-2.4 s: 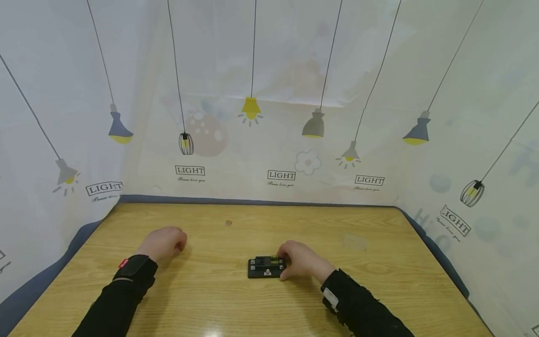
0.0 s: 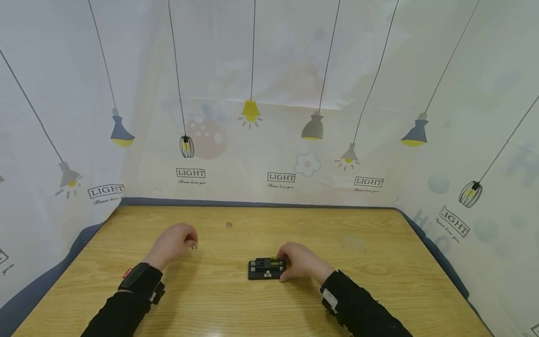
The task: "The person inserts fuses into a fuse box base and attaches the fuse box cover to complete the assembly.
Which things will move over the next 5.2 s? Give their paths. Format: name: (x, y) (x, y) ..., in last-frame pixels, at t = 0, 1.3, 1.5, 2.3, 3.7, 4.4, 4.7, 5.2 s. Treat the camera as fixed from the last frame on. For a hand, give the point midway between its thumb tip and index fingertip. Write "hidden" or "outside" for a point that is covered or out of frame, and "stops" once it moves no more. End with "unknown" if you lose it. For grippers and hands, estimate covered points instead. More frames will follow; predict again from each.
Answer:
small yellow fuse: (194, 247) (245, 252) (251, 253) (260, 257) hidden hidden hidden hidden
left hand: (201, 239) (249, 245) (254, 246) (264, 251) stops

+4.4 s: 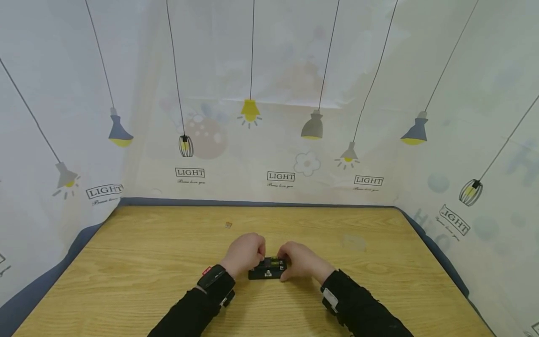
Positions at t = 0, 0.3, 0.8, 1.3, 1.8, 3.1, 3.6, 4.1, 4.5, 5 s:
left hand: (264, 253) (264, 252) (263, 253) (263, 252) (263, 253) (243, 221) (236, 215) (233, 218) stops

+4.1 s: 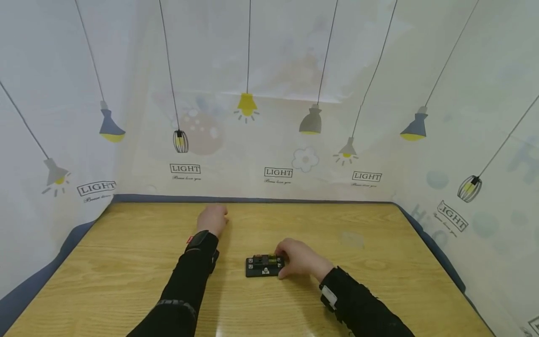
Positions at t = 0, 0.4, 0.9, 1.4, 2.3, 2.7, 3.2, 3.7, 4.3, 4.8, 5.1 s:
small orange fuse: hidden hidden hidden hidden hidden hidden hidden (234, 227) (247, 242) (255, 253) (257, 258)
left hand: (230, 216) (229, 216) (229, 215) (227, 216) (227, 216) (227, 217) (226, 218) (237, 222) (250, 236) (257, 247) (259, 252)

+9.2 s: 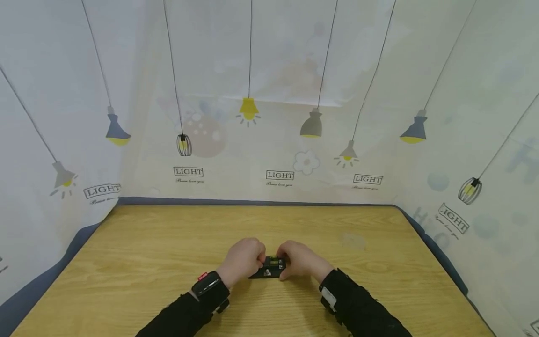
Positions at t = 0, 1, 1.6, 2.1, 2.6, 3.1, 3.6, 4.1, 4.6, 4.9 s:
clear plastic fuse box cover: (354, 242) (354, 242) (354, 242) (354, 242) (354, 242) (354, 242) (352, 240) (350, 238) (349, 238) (342, 237)
left hand: (263, 258) (259, 257) (254, 265) stops
right hand: (279, 263) (278, 263) (278, 262) (278, 262) (282, 260) (300, 251) (329, 235) (343, 232) (346, 235) (338, 234)

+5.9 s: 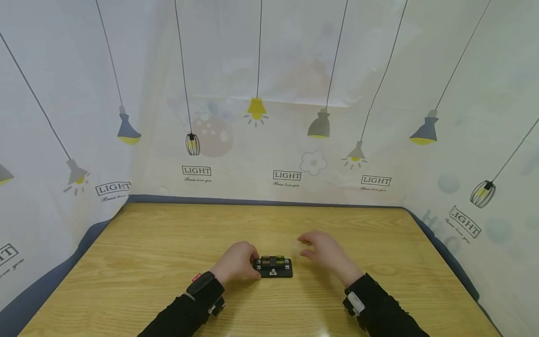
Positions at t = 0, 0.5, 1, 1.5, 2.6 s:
clear plastic fuse box cover: (300, 247) (281, 250) (271, 254) (270, 256) (270, 260)
right hand: (299, 243) (281, 245) (273, 250) (271, 252) (271, 253)

